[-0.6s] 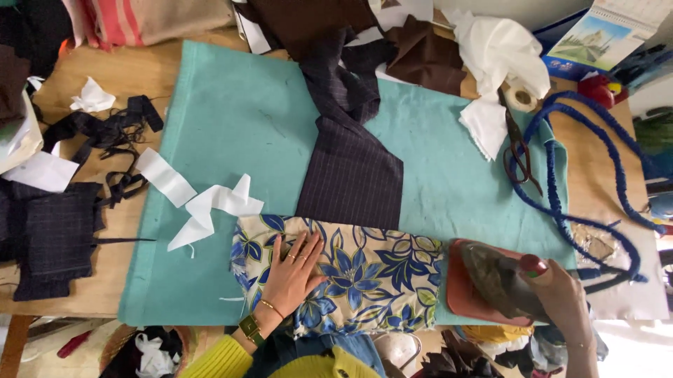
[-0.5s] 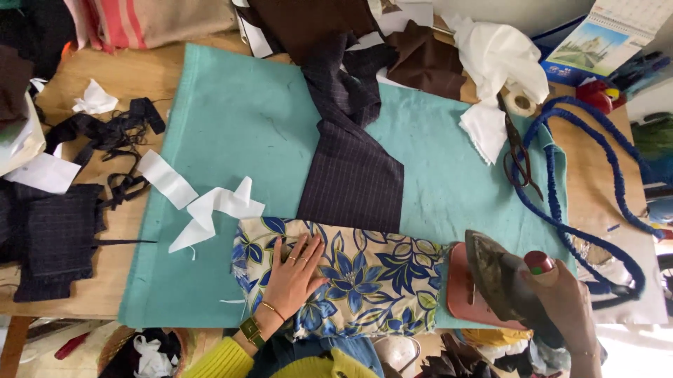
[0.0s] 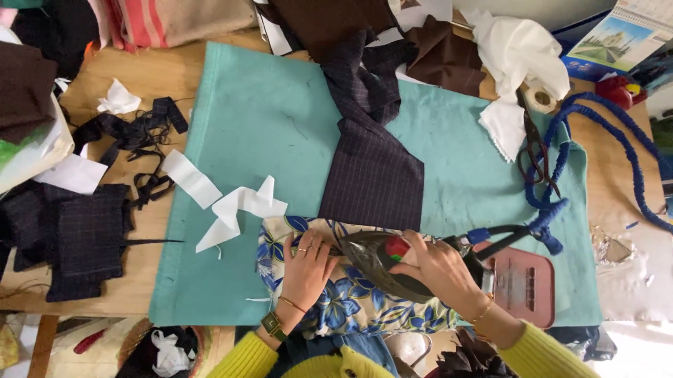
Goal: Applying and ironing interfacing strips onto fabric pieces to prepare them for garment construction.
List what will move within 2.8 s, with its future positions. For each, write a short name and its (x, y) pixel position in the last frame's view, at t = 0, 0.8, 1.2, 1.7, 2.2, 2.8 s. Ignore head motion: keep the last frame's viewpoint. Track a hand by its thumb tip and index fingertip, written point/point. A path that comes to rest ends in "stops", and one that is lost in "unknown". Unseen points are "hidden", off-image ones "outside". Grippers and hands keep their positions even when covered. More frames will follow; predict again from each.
steam iron with red knob: (397, 262) (388, 255) (388, 257) (388, 261) stops
long white interfacing strip: (238, 208) (238, 208) (238, 208) (242, 214) (221, 206) (216, 210)
left hand: (336, 257)/(327, 246) (319, 260)/(314, 252) (299, 252)/(293, 235) (261, 193)/(258, 199) (196, 185)/(199, 174) (205, 166)/(208, 169)
right hand: (394, 271)/(407, 237) (376, 260)/(387, 240) (376, 261)/(389, 232) (375, 259)/(393, 248) stops

